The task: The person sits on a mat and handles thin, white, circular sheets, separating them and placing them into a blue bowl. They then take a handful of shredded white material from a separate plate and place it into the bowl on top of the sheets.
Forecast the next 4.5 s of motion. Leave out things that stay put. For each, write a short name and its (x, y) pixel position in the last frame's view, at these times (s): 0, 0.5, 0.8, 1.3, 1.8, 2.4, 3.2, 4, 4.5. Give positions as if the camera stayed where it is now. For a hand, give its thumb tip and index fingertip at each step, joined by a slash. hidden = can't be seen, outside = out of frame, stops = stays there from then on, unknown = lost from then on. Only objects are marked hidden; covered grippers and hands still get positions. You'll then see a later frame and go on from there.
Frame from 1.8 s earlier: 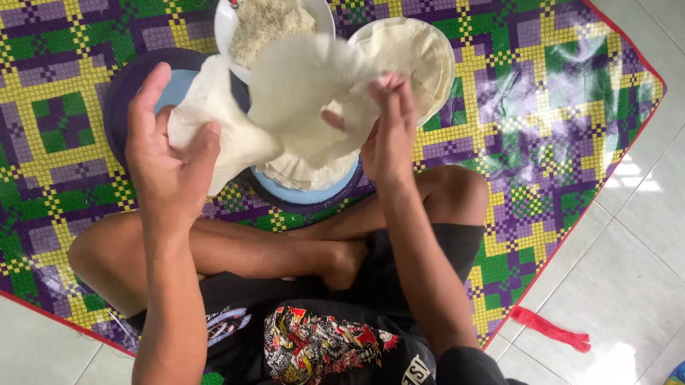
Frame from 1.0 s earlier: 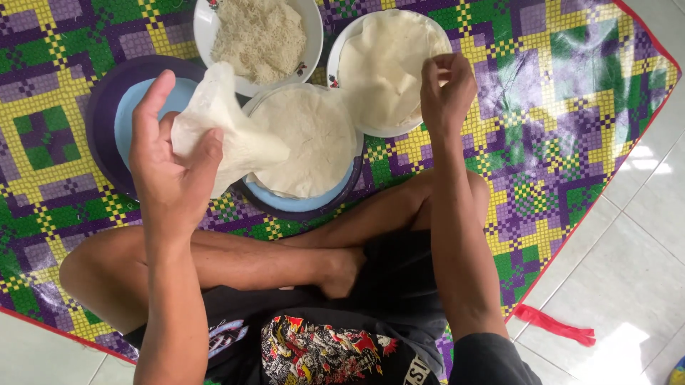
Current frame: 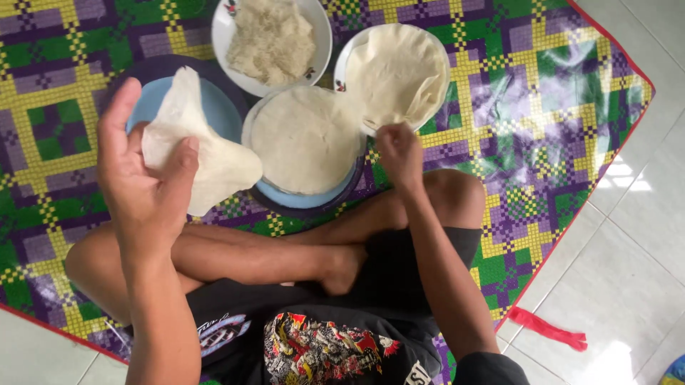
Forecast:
thin white round wrapper sheets: (197, 150) (255, 118) (242, 128) (183, 141) (213, 136) (226, 131) (219, 134) (204, 139) (169, 166)
thin white round wrapper: (396, 75) (396, 73) (399, 63) (379, 87) (316, 138) stops
thin white round wrapper: hidden hidden hidden hidden (399, 76) (397, 78) (397, 76) (402, 75) (312, 127)
left hand: (188, 138)/(133, 88) (242, 118)/(202, 64) (233, 123)/(192, 70) (174, 136)/(100, 80) (200, 137)/(141, 82) (219, 130)/(163, 74) (209, 135)/(152, 80) (188, 138)/(122, 87) (155, 160)/(74, 105)
right hand: (385, 134)/(379, 136) (433, 78)/(427, 83) (446, 54)/(444, 60) (411, 59)/(408, 67) (420, 108)/(413, 105) (445, 90)/(438, 92) (403, 85)/(399, 89) (451, 55)/(447, 50) (370, 95)/(368, 102)

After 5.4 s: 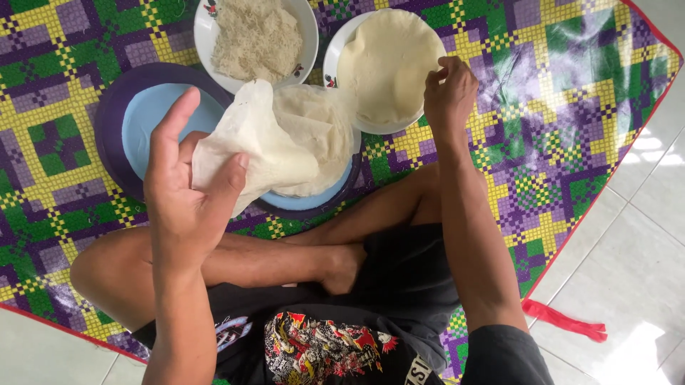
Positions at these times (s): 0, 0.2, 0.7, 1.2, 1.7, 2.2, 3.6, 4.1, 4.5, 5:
thin white round wrapper sheets: (255, 148) (248, 152) (275, 167) (287, 144) (273, 151) (298, 142) (306, 144) stops
left hand: (241, 155)/(192, 94) (239, 160)/(191, 100) (246, 195)/(199, 109) (235, 136)/(239, 130) (237, 147)/(257, 143) (258, 134)/(252, 133) (308, 129)/(291, 107) (295, 129)/(279, 107) (293, 128)/(278, 106) (288, 129)/(274, 109)
right hand: (440, 73)/(439, 61) (447, 80)/(429, 78) (335, 113)/(301, 119) (320, 123)/(318, 130) (296, 144)/(285, 131) (329, 126)/(338, 122) (437, 83)/(432, 80) (434, 76)/(432, 72) (436, 77)/(429, 77) (419, 48)/(417, 55)

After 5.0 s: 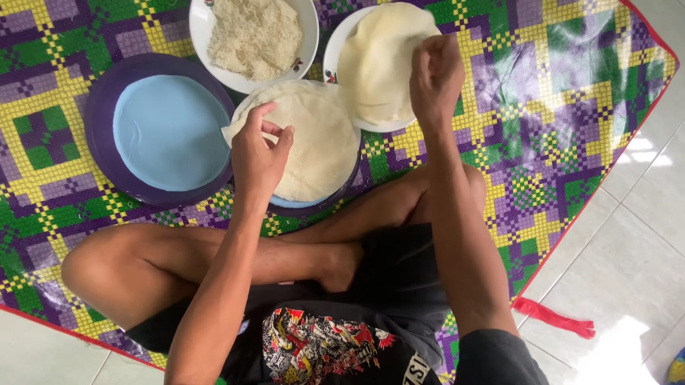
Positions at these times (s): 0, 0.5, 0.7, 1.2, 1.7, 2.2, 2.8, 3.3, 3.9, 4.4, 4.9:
thin white round wrapper: (387, 61) (394, 50) (354, 104) (286, 171) (292, 152) (301, 143) (301, 143) (301, 143) (301, 143) hidden hidden
thin white round wrapper: hidden hidden hidden (390, 61) (390, 61) (390, 61) (392, 64) (419, 53) (292, 227) (286, 152) (289, 149)
left hand: (291, 128)/(277, 107) (284, 140)/(266, 111) (295, 152)/(239, 94) (260, 179)/(256, 197) (260, 161)/(255, 169) (254, 157)/(234, 149) (324, 131)/(310, 118) (301, 134)/(291, 119) (276, 196)/(278, 211) (265, 145)/(251, 139) (267, 162)/(239, 135)
right hand: (425, 48)/(423, 56) (435, 33)/(434, 37) (396, 78)/(400, 86) (339, 145)/(341, 140) (340, 144)/(345, 121) (385, 118)/(390, 106) (436, 80)/(433, 81) (445, 29)/(449, 30) (341, 179)/(342, 173) (325, 131)/(340, 108) (349, 141)/(357, 115)

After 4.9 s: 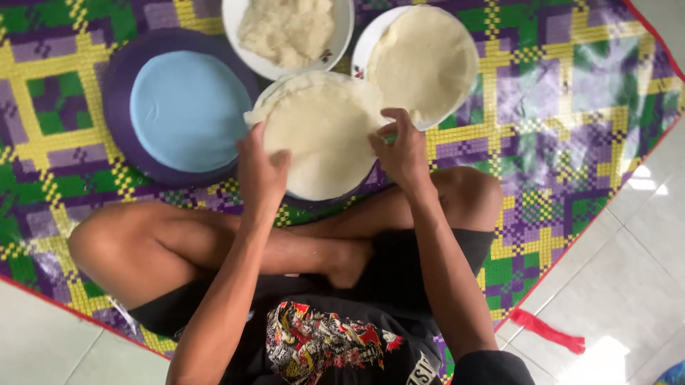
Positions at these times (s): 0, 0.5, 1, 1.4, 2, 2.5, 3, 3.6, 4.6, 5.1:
folded bunch of white wrappers: (422, 64) (422, 64) (421, 66) (422, 65) (412, 47) (416, 45) (416, 44) (418, 43) (413, 47) (384, 41)
left hand: (287, 152)/(262, 123) (325, 133)/(300, 101) (326, 137)/(304, 109) (336, 136)/(322, 111) (425, 67)/(425, 69) (436, 64)/(437, 70) (435, 75)/(436, 68) (448, 77)/(442, 71) (422, 59)/(423, 71) (391, 1)/(383, 31)
right hand: (372, 140)/(382, 114) (460, 97)/(459, 92) (469, 86)/(461, 85) (453, 82)/(461, 77) (430, 83)/(448, 64) (432, 78)/(427, 79) (449, 70)/(435, 74) (450, 65)/(440, 68) (449, 70)/(440, 72) (453, 95)/(467, 71)

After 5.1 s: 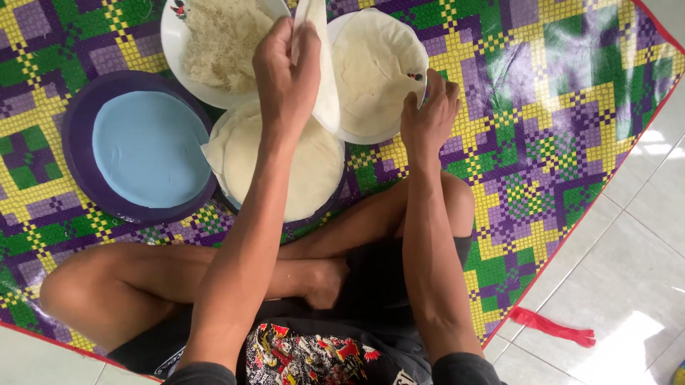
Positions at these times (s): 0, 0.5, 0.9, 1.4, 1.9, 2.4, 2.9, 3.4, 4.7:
folded bunch of white wrappers: (319, 62) (300, 61) (301, 69) (271, 79) (269, 81) (146, 137) (109, 179) stops
stack of white round wrappers: (289, 160) (289, 160) (289, 160) (289, 160) (289, 160) (289, 160) (289, 160) (265, 168) (280, 178)
torn white wrapper: (377, 66) (377, 66) (370, 70) (351, 89) (381, 67) (372, 71) stops
left hand: (307, 25)/(305, 58) (280, 20)/(268, 60) (276, 28)/(268, 66) (249, 39)/(241, 80) (246, 41)/(246, 80) (91, 99)/(95, 148) (54, 157)/(59, 202) (66, 156)/(72, 197) (75, 160)/(85, 196)
right hand: (415, 99)/(425, 73) (427, 66)/(444, 58) (422, 51)/(421, 46) (375, 103)/(367, 101) (437, 64)/(440, 50) (322, 147)/(334, 133) (295, 136)/(299, 99) (290, 139)/(292, 123) (305, 166)/(302, 148)

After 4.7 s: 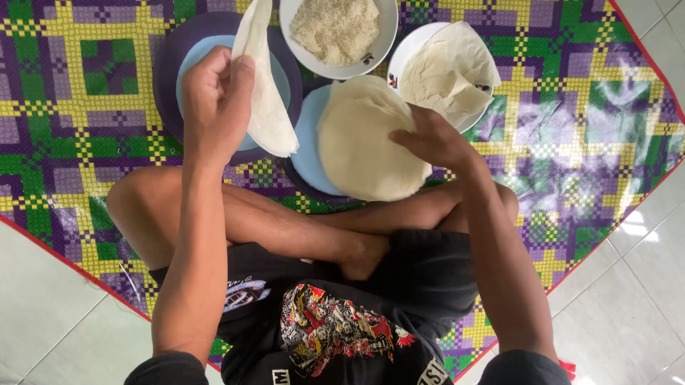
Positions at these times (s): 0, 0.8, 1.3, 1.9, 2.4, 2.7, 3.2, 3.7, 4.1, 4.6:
folded bunch of white wrappers: (264, 83) (316, 68) (350, 68) (368, 71) (346, 71) (349, 77) (354, 84) (382, 89) (414, 73) (501, 19)
stack of white round wrappers: (371, 139) (477, 56) (461, 72) (466, 80) (500, 55) (506, 39) (465, 78) (467, 83) (493, 76) (493, 76)
left hand: (246, 59)/(239, 93) (294, 47)/(280, 78) (333, 49)/(319, 76) (356, 48)/(333, 77) (333, 50)/(312, 80) (331, 54)/(311, 84) (341, 67)/(339, 90) (369, 71)/(346, 98) (402, 56)/(376, 79) (487, 26)/(474, 38)
right hand: (394, 135)/(389, 121) (501, 67)/(507, 57) (463, 99)/(468, 98) (457, 116)/(451, 117) (481, 50)/(485, 44) (471, 65)/(479, 59) (442, 117)/(452, 122) (491, 93)/(513, 84) (425, 107)/(442, 78) (521, 71)/(503, 60)

